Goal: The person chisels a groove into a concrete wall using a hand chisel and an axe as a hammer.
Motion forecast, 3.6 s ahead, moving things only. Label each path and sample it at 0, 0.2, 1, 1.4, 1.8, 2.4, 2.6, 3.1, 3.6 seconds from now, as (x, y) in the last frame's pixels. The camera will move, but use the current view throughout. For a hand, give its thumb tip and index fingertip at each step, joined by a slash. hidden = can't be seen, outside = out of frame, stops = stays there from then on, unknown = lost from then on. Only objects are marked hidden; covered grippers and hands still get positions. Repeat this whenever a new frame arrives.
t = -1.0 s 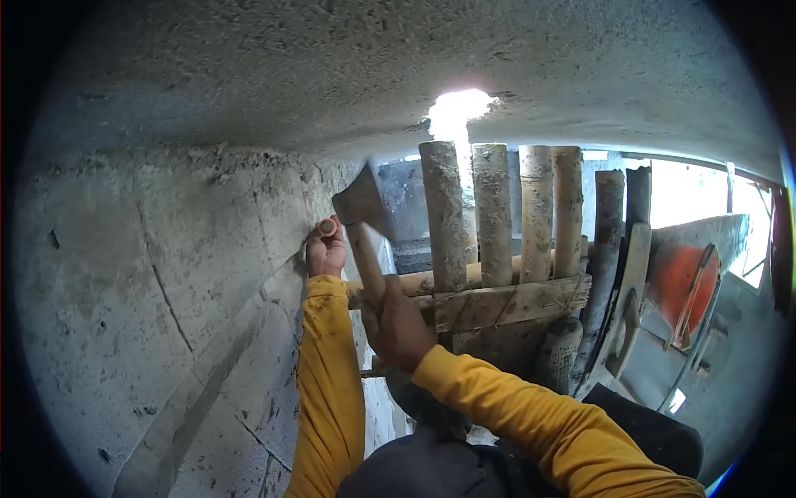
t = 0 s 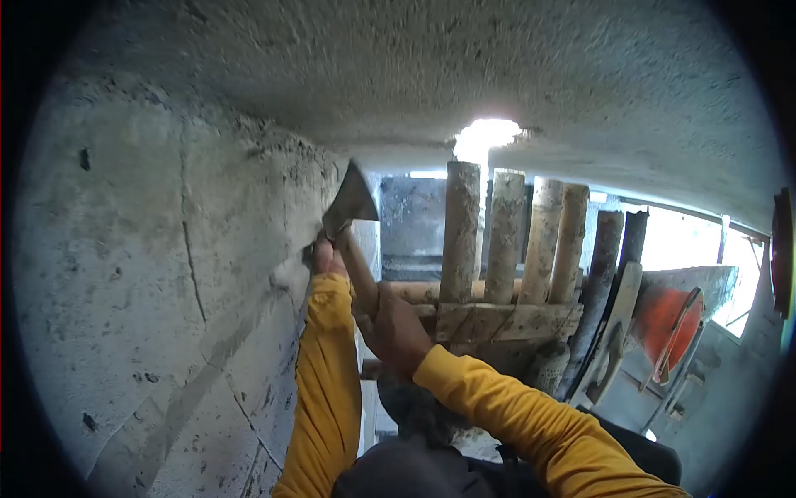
wooden-handled axe: (350, 244) (344, 252) (415, 238) (405, 227) (384, 228) (400, 224) (370, 228) stops
chisel with orange handle: (338, 233) (339, 234) (344, 255) (339, 351) (362, 405) (374, 406) (375, 404) (372, 406) (370, 408)
left hand: (325, 228)/(325, 225) (324, 226)/(323, 223) (347, 268)/(351, 272) (357, 385)/(351, 373) (378, 424)/(373, 425) (385, 423)/(385, 429) (390, 424)/(389, 431) (392, 428)/(391, 434) (391, 431)/(389, 434)
right hand: (361, 310)/(377, 301) (361, 303)/(377, 299) (413, 289)/(424, 281) (386, 249)/(385, 258) (359, 243)/(354, 244) (351, 250)/(362, 249) (357, 236)/(354, 242) stops

